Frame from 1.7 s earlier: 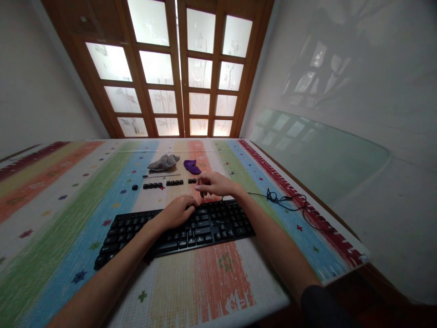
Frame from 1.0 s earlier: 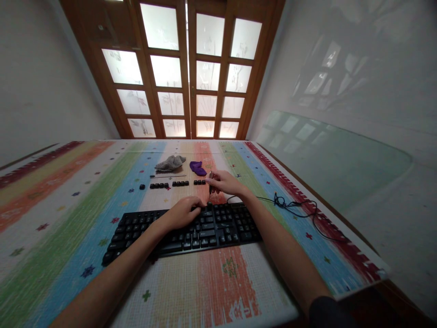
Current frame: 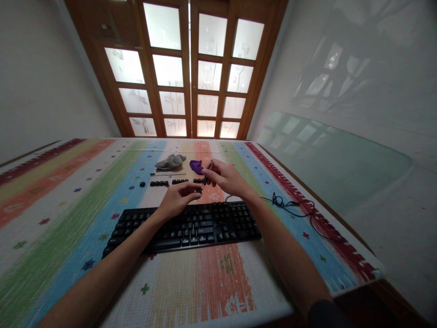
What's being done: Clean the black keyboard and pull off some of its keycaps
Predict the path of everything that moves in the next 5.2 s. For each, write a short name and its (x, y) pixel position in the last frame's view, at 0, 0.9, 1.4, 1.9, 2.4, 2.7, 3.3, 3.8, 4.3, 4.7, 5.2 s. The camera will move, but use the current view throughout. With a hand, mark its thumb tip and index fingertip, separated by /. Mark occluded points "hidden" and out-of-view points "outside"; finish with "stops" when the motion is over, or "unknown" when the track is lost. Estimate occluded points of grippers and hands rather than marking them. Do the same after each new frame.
wire keycap puller: (207, 174) (232, 154) (257, 144) (253, 145) (251, 147) (250, 148) (232, 162) (203, 181) (136, 201) (124, 200) (123, 200)
black keycap: (199, 191) (208, 181) stops
left hand: (203, 196)/(202, 189) (206, 185)/(210, 184) (209, 184)/(213, 182) (207, 181)/(211, 177) (207, 181)/(211, 177) (207, 182)/(211, 176) (179, 183)/(180, 179) (124, 209)/(128, 210) (117, 215)/(126, 216) (114, 218)/(127, 215) (116, 218)/(128, 216)
right hand: (201, 171)/(206, 176) (229, 145)/(232, 153) (262, 133)/(256, 139) (257, 134)/(252, 139) (252, 136)/(250, 143) (251, 137)/(249, 145) (229, 156)/(231, 161) (199, 187)/(201, 187) (131, 206)/(135, 206) (118, 205)/(124, 205) (117, 205)/(121, 207)

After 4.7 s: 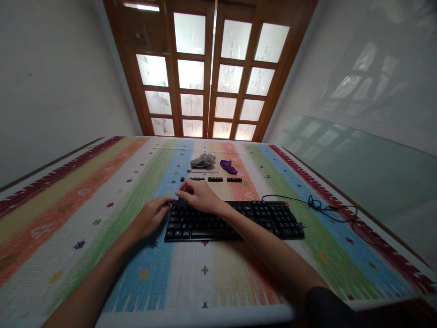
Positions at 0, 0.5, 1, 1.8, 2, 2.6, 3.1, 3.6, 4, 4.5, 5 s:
wire keycap puller: (180, 190) (179, 190) (175, 192) (173, 187) (174, 187) (174, 187) (174, 186) (173, 186) (172, 186) (176, 184) (180, 183)
left hand: (171, 206)/(177, 204) (172, 206)/(178, 205) (172, 206)/(177, 208) (173, 205)/(175, 204) (173, 205)/(175, 204) (173, 204)/(175, 205) (177, 204)/(177, 204) stops
right hand: (176, 194)/(180, 195) (174, 194)/(177, 196) (169, 198)/(171, 198) (169, 189)/(171, 192) (168, 188)/(171, 193) (168, 188)/(171, 193) (168, 188)/(171, 193) (168, 188)/(171, 193) (167, 187)/(171, 193) (171, 185)/(174, 194) (174, 183)/(178, 191)

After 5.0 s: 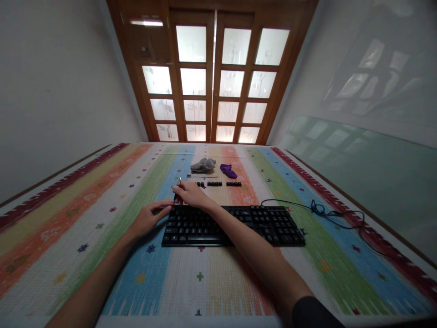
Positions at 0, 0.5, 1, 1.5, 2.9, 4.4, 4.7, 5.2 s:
wire keycap puller: (178, 189) (177, 195) (180, 197) (199, 180) (204, 177) (184, 194) (182, 196) (174, 197)
black keycap: (173, 205) (172, 210) (165, 206) (169, 204) (179, 187) stops
left hand: (174, 208)/(176, 205) (170, 217)/(173, 201) (168, 213)/(167, 198) (173, 208)/(170, 205) (181, 189)/(179, 185) (175, 191)/(175, 191) (181, 199)/(180, 200) (179, 202)/(176, 207)
right hand: (172, 188)/(176, 196) (173, 192)/(175, 198) (175, 193)/(177, 200) (196, 174)/(197, 180) (201, 171)/(204, 178) (178, 202)/(180, 205) (176, 201)/(177, 206) (170, 204)/(172, 206)

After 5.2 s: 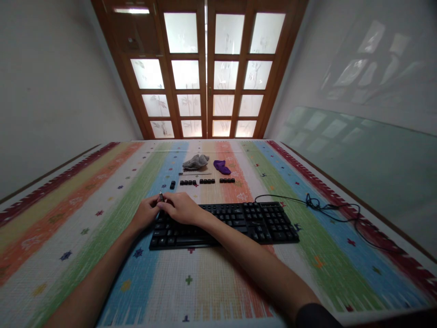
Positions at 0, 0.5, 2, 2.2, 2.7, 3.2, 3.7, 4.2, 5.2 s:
wire keycap puller: (161, 198) (171, 191) (176, 187) (177, 188) (179, 188) (179, 189) (180, 188) (181, 186) (197, 165)
black keycap: hidden hidden (166, 200) (171, 201) (176, 201) (174, 202) (176, 201) (173, 198) (166, 192)
left hand: (168, 203)/(165, 208) (170, 201)/(170, 201) (166, 201)/(169, 193) (172, 201)/(173, 196) (176, 204)/(175, 198) (175, 205)/(175, 197) (177, 203)/(177, 197) (174, 201)/(173, 195) (172, 194)/(166, 190)
right hand: (157, 206)/(160, 207) (167, 191)/(168, 199) (176, 184)/(172, 186) (175, 184)/(174, 188) (177, 186)/(176, 190) (176, 189)/(175, 194) (178, 189)/(176, 193) (178, 186)/(178, 189) (196, 160)/(194, 163)

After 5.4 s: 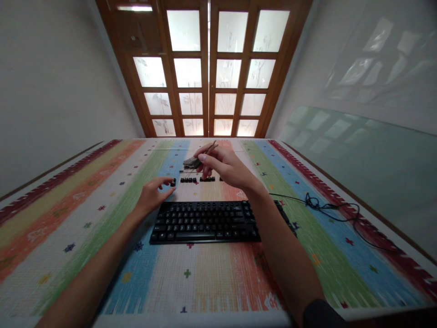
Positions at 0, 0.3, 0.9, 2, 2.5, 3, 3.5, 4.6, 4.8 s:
wire keycap puller: (199, 161) (202, 159) (205, 154) (202, 156) (200, 158) (199, 160) (198, 161) (179, 186) (176, 191)
left hand: (176, 188)/(175, 182) (180, 190)/(183, 189) (178, 188)/(179, 187) (177, 186)/(178, 184) (176, 186)/(177, 183) (177, 186)/(178, 183) (176, 186)/(178, 183) (171, 192)/(178, 186) (170, 199)/(172, 201)
right hand: (198, 155)/(196, 159) (201, 153)/(198, 156) (203, 148)/(201, 151) (201, 150)/(197, 154) (199, 153)/(197, 158) (196, 155)/(195, 159) (195, 156)/(194, 161) (176, 190)/(176, 193) (172, 200)/(172, 200)

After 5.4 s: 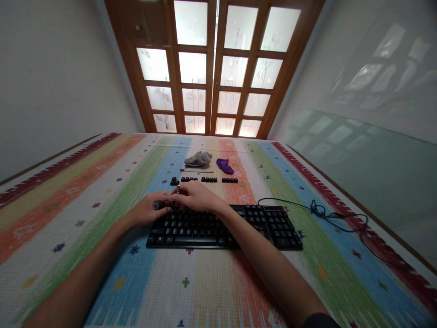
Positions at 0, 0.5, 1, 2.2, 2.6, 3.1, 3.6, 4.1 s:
left hand: (171, 209)/(176, 207) (170, 204)/(168, 208) (170, 204)/(169, 207) (168, 205)/(169, 208) (170, 205)/(171, 207) (170, 205)/(172, 208) (170, 206)/(172, 208) (170, 208)/(174, 198)
right hand: (170, 198)/(171, 202) (168, 204)/(170, 207) (168, 201)/(170, 206) (169, 192)/(172, 198) (169, 192)/(171, 199) (168, 191)/(171, 198) (173, 189)/(176, 198) (174, 185)/(174, 193)

